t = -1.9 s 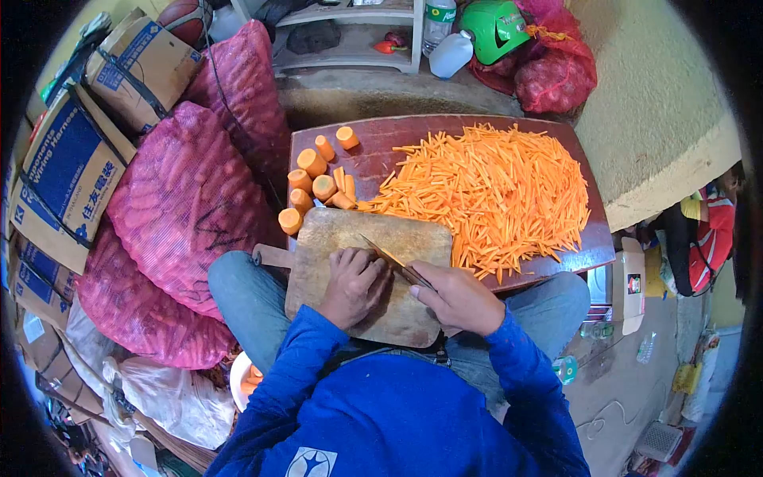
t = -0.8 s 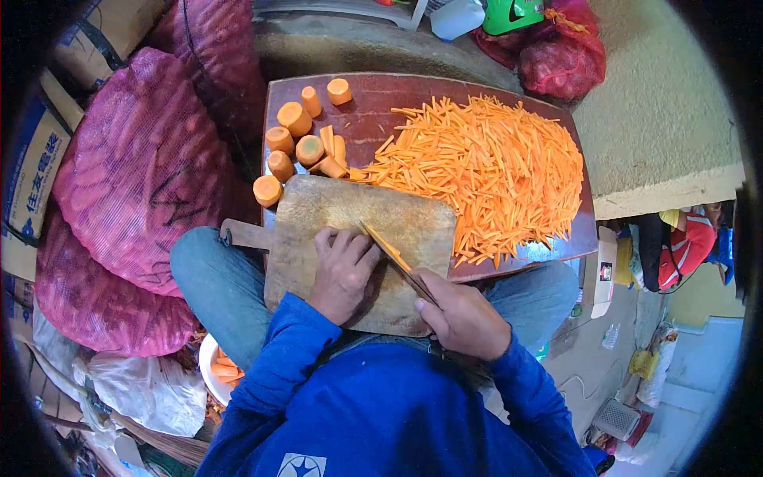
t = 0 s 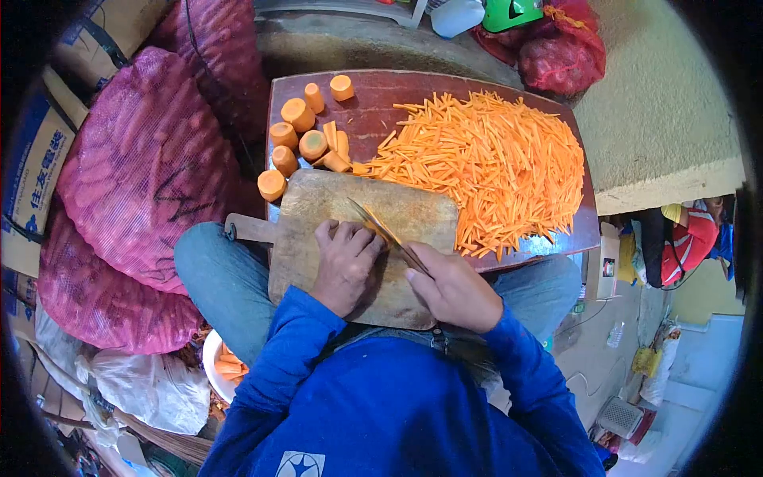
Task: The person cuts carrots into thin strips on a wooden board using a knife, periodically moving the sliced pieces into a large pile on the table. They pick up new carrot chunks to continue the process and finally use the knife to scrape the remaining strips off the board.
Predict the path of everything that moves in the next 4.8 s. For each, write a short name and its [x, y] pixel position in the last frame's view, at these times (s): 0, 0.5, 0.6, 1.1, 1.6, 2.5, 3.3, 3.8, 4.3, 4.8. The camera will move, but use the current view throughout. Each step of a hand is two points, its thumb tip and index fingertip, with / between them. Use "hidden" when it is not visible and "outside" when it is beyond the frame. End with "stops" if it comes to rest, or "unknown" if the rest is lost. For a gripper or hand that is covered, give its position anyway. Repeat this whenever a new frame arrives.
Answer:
kitchen knife with patterned blade: [395, 242] [393, 244] [396, 249] [394, 248] [388, 247] [385, 243] [404, 269] [401, 275] [390, 249] [460, 192]
carrot piece in thin strips: [379, 227] [378, 229] [377, 230] [383, 233] [379, 227] [377, 226] [391, 226] [394, 225] [399, 227] hidden
left hand: [377, 255]/[381, 240] [374, 259]/[379, 242] [375, 261]/[381, 240] [374, 259]/[379, 240] [375, 261]/[380, 241] [374, 262]/[379, 242] [386, 236]/[384, 189] [393, 248]/[391, 200] [340, 221]/[329, 200] [346, 241]/[344, 224]
right hand: [408, 276]/[407, 251] [408, 278]/[405, 251] [411, 286]/[408, 258] [407, 283]/[405, 261] [401, 281]/[402, 259] [396, 278]/[397, 247] [413, 300]/[408, 270] [408, 305]/[401, 276] [416, 285]/[417, 266] [471, 219]/[460, 216]

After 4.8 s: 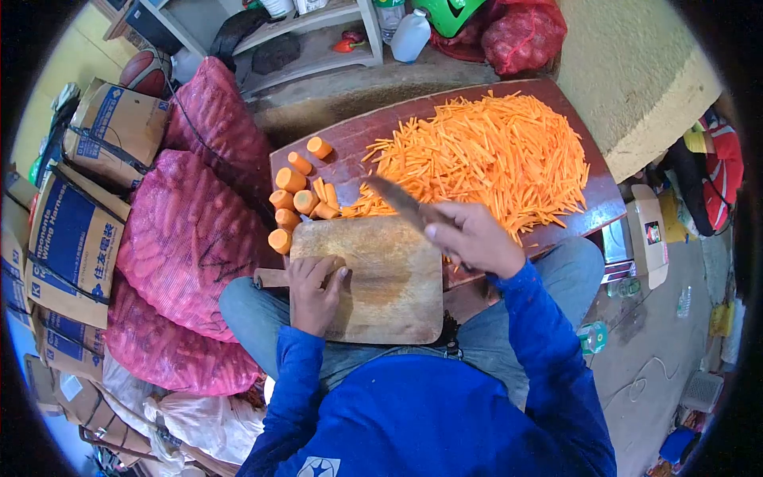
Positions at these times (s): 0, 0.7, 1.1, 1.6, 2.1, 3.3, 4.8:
kitchen knife with patterned blade: [412, 209] [399, 246] [399, 243] [399, 249] [374, 270] [370, 279] [359, 278]
thin carrot slab: [320, 190] [326, 183] [329, 180] [369, 265] [371, 272] [358, 266] [354, 266]
left hand: [342, 274]/[336, 261] [332, 196]/[322, 176] [326, 185]/[326, 177] [362, 270]/[355, 258] [365, 285]/[365, 268] [361, 288]/[359, 273] [361, 291]/[359, 276]
right hand: [427, 230]/[423, 230] [412, 260]/[412, 252] [415, 261]/[416, 253] [414, 273]/[405, 252] [384, 299]/[375, 271] [388, 306]/[377, 272] [377, 307]/[369, 279]

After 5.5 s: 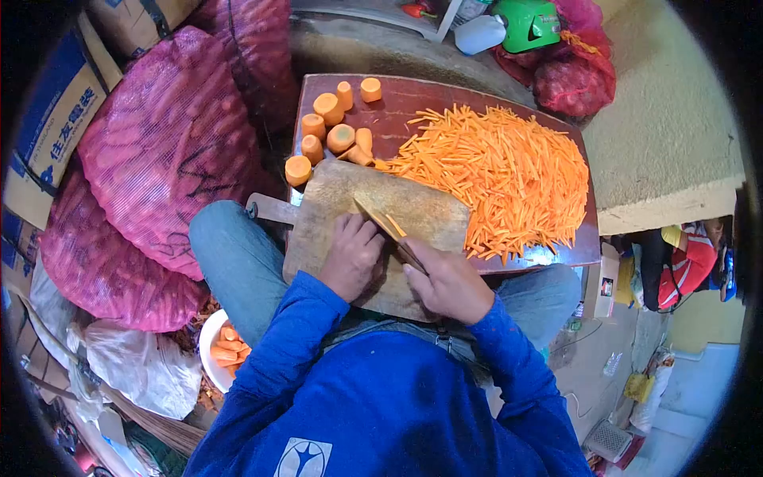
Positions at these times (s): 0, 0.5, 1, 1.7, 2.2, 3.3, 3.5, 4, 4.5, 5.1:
kitchen knife with patterned blade: [395, 236] [408, 259] [477, 169] [467, 195] [458, 198] [434, 233] [432, 234] [432, 234] [448, 224] [399, 256]
small tapered carrot chunk: [364, 141] [364, 141] [364, 141] hidden hidden [370, 134] [373, 135] [380, 127] [376, 233] [376, 226]
left hand: [382, 252]/[385, 238] [361, 226]/[360, 226] [378, 225]/[378, 221] [445, 161]/[453, 136] [444, 159]/[448, 132] [369, 142]/[375, 131] [371, 146]/[373, 131] [380, 137]/[388, 124] [375, 231]/[370, 211] [366, 254]/[374, 233]
right hand: [409, 271]/[406, 241] [427, 286]/[421, 259] [486, 197]/[486, 178] [472, 231]/[471, 201] [467, 231]/[465, 205] [448, 260]/[446, 240] [445, 260]/[444, 241] [446, 260]/[445, 240] [463, 250]/[457, 231] [412, 296]/[411, 262]

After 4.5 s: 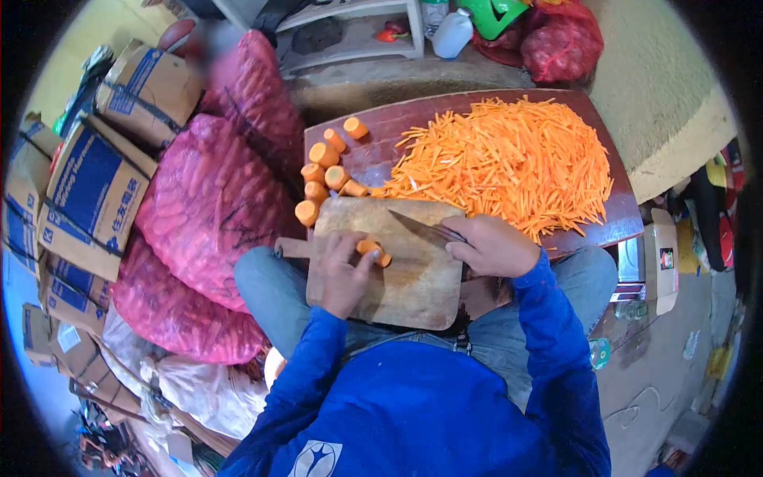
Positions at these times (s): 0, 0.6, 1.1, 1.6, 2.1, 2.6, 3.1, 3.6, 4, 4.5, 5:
kitchen knife with patterned blade: [430, 231] [383, 269] [362, 248] [370, 255] [367, 259] [368, 256] [361, 252] [368, 264] [365, 261] stops
small tapered carrot chunk: [373, 253] [373, 247] [362, 239] [369, 247] [372, 248] [364, 243] [362, 242] [373, 250] [371, 249] [372, 248] [366, 245]
left hand: [372, 251]/[363, 235] [371, 273]/[371, 253] [371, 274]/[369, 256] [369, 274]/[366, 257] stops
right hand: [449, 253]/[443, 236] [396, 303]/[396, 273] [381, 283]/[378, 255] [384, 286]/[382, 256] [379, 288]/[375, 258] [381, 283]/[381, 258] [373, 278]/[372, 250] [382, 288]/[380, 262] [378, 285]/[377, 260] stops

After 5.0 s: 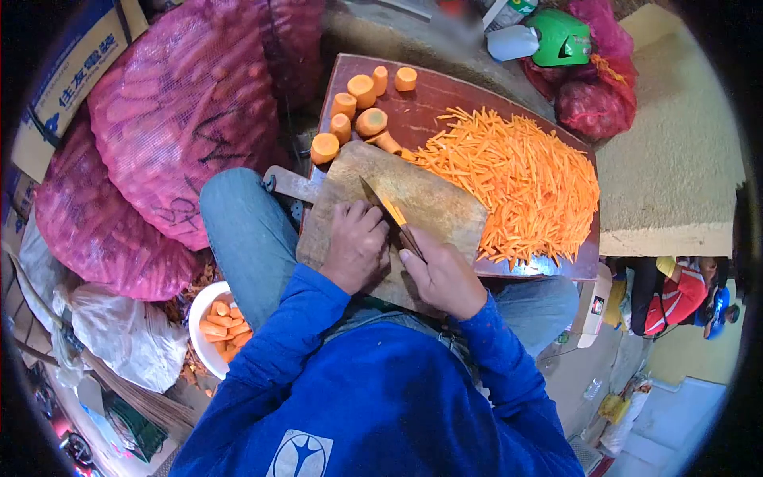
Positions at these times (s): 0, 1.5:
kitchen knife with patterned blade: [397, 225] [488, 208]
small tapered carrot chunk: [392, 211] [480, 187]
left hand: [384, 242]/[385, 229] [410, 176]/[412, 163]
right hand: [407, 256]/[409, 232] [496, 237]/[497, 224]

